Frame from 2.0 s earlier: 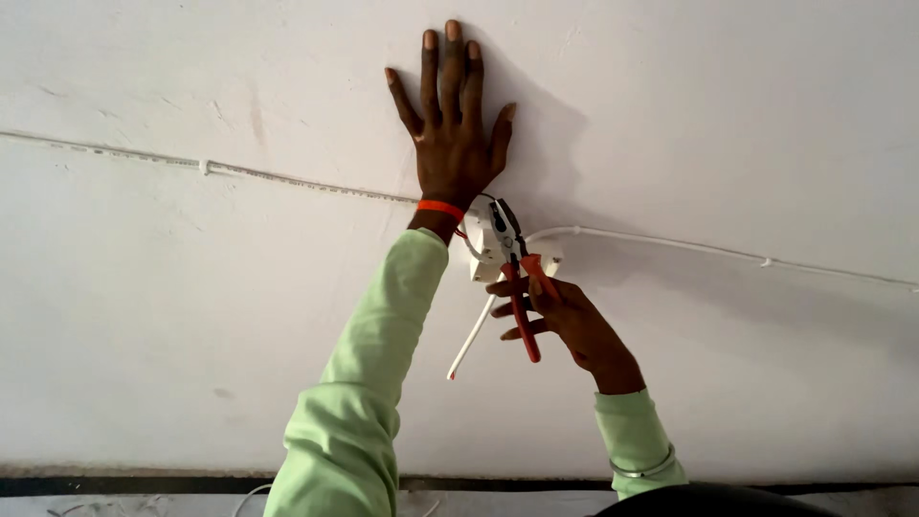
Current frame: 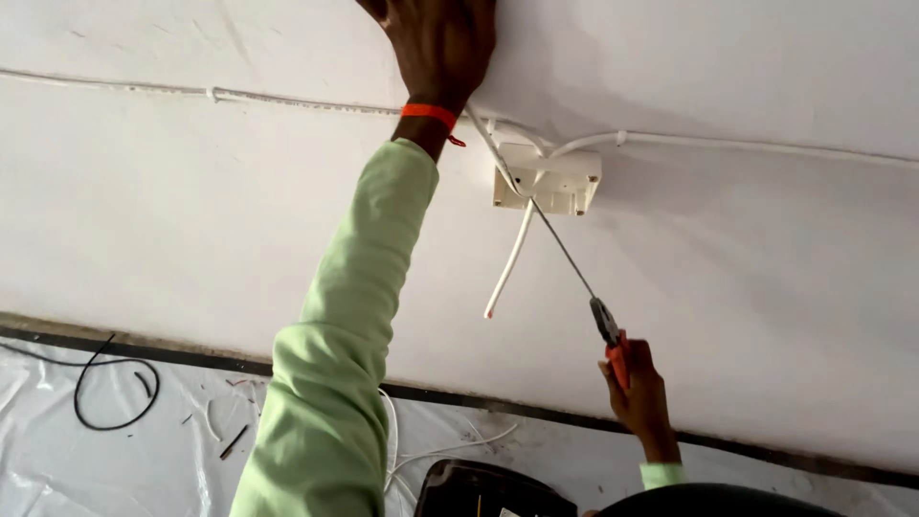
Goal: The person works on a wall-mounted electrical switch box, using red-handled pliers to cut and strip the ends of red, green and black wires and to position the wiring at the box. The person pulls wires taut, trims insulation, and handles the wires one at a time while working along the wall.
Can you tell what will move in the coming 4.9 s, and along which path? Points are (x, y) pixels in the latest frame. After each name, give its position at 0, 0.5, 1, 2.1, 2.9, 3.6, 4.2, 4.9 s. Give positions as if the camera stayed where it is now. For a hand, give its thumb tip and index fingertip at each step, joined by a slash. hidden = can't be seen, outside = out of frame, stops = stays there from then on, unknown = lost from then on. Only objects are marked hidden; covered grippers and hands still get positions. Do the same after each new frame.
red-handled pliers: (612, 337) (597, 420) hidden (552, 304) (565, 312) (560, 313) (521, 314) (540, 298)
white cable with red, green and black wires: (503, 165) (496, 181) (487, 203) (543, 235) (530, 245) (529, 253) (525, 236) (549, 227)
right hand: (604, 364)/(614, 352) (576, 442)/(587, 411) unknown

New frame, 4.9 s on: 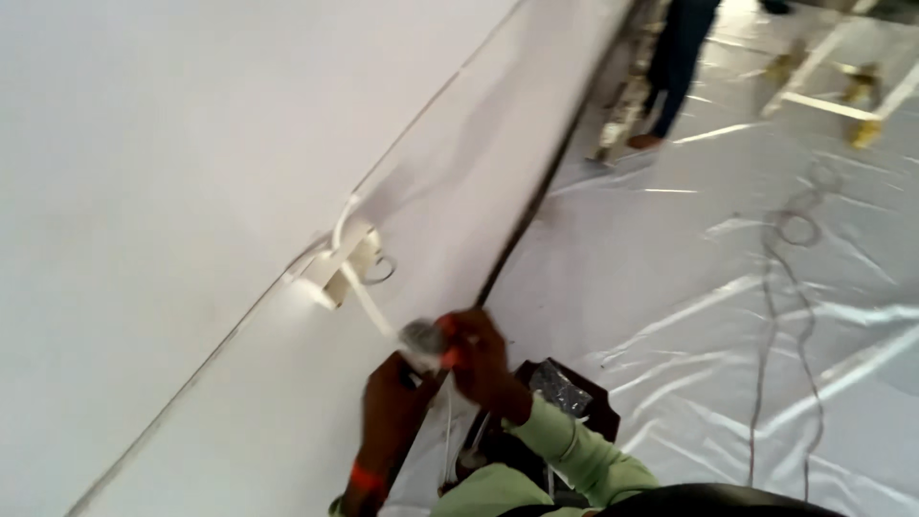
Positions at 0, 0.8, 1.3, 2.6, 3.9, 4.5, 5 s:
red-handled pliers: (438, 342) (447, 194) (465, 224) (431, 442) (369, 317) (375, 325) (378, 334)
white cable with red, green and black wires: (370, 304) (362, 277) (380, 273) (380, 308) (383, 279) (389, 279) (392, 283)
left hand: (434, 369)/(421, 366) (314, 401)/(307, 386) (364, 333)/(353, 305) (323, 326)/(337, 308) (327, 333)/(337, 323) (330, 349)/(337, 337) (334, 352)/(341, 347)
right hand: (443, 341)/(445, 322) (434, 213)/(435, 210) (460, 248)/(457, 247) (457, 466)/(436, 482) (385, 335)/(362, 314) (389, 343)/(386, 330) (390, 343)/(400, 339)

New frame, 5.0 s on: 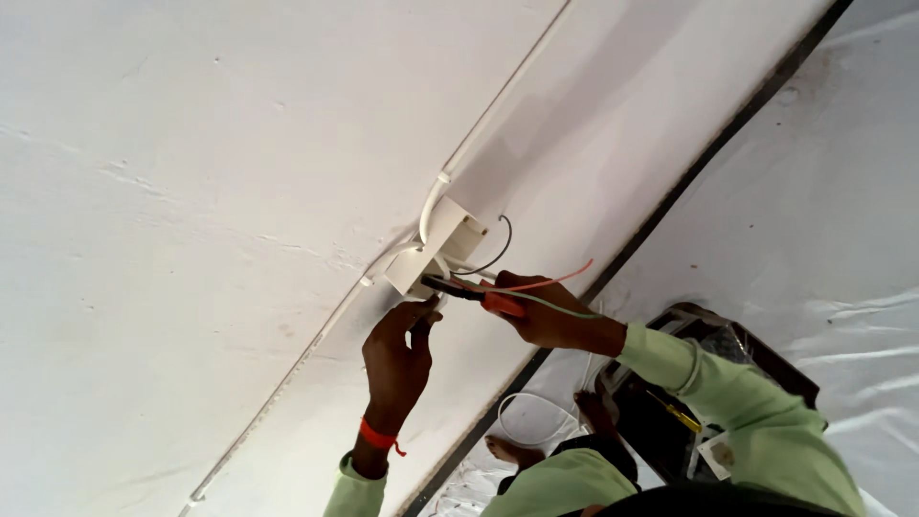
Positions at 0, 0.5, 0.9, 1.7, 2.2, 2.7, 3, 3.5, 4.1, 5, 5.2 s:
red-handled pliers: (477, 296) (485, 299) (538, 338) (594, 343) (578, 378) (583, 365) (584, 364) (592, 353) (435, 336) (399, 330) (410, 334)
white cable with red, green and black wires: (467, 284) (471, 281) (499, 257) stops
white cable with red, green and black wires: (474, 269) (474, 269) (474, 269) (479, 288) (484, 300) (479, 285) (471, 289) (476, 296) (383, 313) (401, 308) (398, 314)
left hand: (425, 317)/(430, 314) (434, 323)/(452, 330) (465, 381)/(465, 372) (494, 325)/(510, 314) (504, 348)/(513, 327) (512, 343)/(512, 333) (515, 355)/(513, 348) (499, 392)/(502, 363) (346, 316)/(329, 305) (300, 206)/(213, 197) (305, 213)/(206, 205)
right hand: (487, 309)/(501, 304) (502, 327)/(489, 308) (549, 361)/(557, 339) (596, 372)/(585, 354) (583, 403)/(571, 372) (605, 395)/(588, 363) (592, 388)/(584, 355) (621, 375)/(596, 348) (451, 375)/(455, 380) (411, 352)/(413, 355) (426, 355)/(441, 365)

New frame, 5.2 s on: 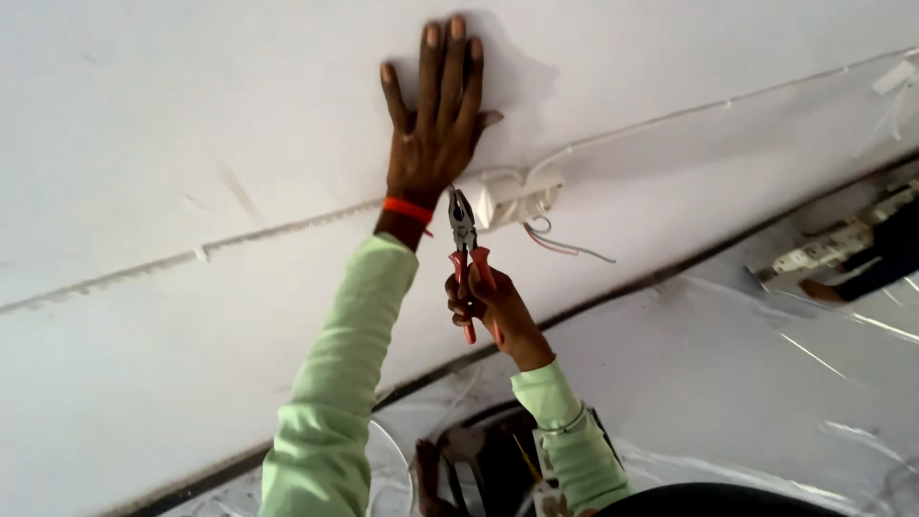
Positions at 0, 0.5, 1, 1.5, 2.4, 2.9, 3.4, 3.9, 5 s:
red-handled pliers: (467, 251) (499, 307) (487, 319) (495, 349) (504, 388) (518, 373) (546, 347) (526, 352) (533, 368)
white cable with red, green and black wires: (481, 227) (502, 210) (476, 221) (464, 214) (464, 245) (478, 275) (483, 287) (473, 281) (478, 292)
left hand: (499, 109)/(470, 46) (485, 253)/(485, 227) (459, 250)/(474, 249) (453, 249)/(463, 260) (450, 311)/(455, 312) (455, 330)/(454, 344) (454, 339)/(442, 366) (445, 314)/(433, 348) (444, 332)/(436, 353)
right hand: (476, 272)/(467, 292) (511, 326)/(499, 350) (491, 340)/(473, 329) (480, 395)/(477, 363) (500, 421)/(501, 397) (550, 410)/(533, 382) (564, 354)/(565, 342) (554, 372)/(545, 356) (557, 389)/(545, 368)

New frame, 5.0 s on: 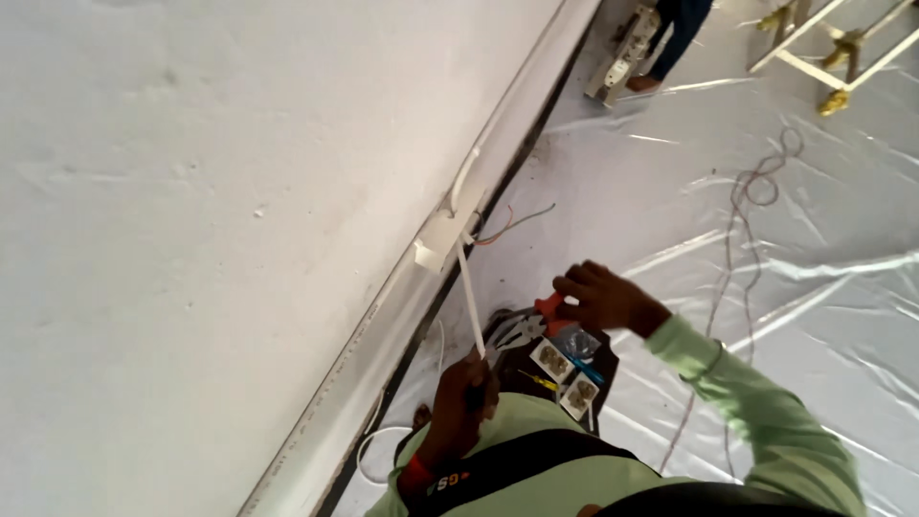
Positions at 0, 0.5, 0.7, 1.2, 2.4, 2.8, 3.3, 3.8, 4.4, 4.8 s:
red-handled pliers: (543, 319) (514, 362) (512, 365) (501, 374) (550, 328) (559, 296) (559, 268) (549, 247) (503, 261) (444, 286)
white cable with red, green and black wires: (471, 302) (449, 290) (454, 292) (451, 289) (442, 304) (473, 302) (487, 302) (474, 291) (449, 290) (396, 263)
left hand: (472, 360)/(478, 382) (456, 358)/(462, 334) (449, 355)/(461, 336) (456, 331)/(471, 325) (483, 361)/(474, 363) (495, 357)/(507, 377) (498, 362)/(511, 375) (480, 358)/(492, 372) (420, 324)/(446, 333) (404, 318)/(364, 299)
right hand: (571, 321)/(555, 314) (530, 388)/(520, 364) (522, 396)/(504, 378) (512, 411)/(493, 394) (586, 348)/(579, 333) (586, 276)/(595, 268) (566, 240)/(561, 234) (558, 221)/(553, 214) (524, 263)/(521, 253) (440, 318)/(430, 301)

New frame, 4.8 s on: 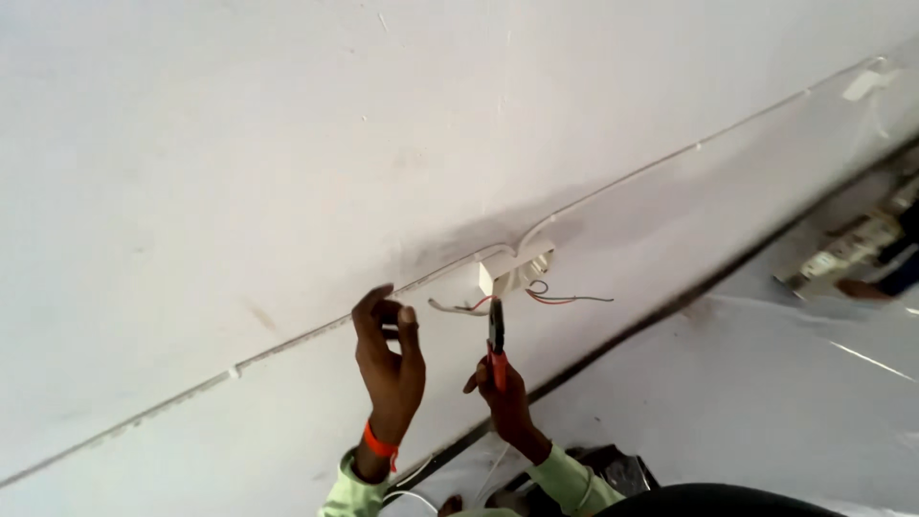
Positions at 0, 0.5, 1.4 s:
red-handled pliers: (497, 348) (490, 325) (451, 309)
white cable with red, green and black wires: (467, 309) (485, 296) (448, 277)
left hand: (413, 310)/(396, 285) (472, 304)/(481, 282) (428, 246)/(424, 246)
right hand: (479, 372)/(479, 355) (471, 351)/(469, 360) (428, 332)/(434, 354)

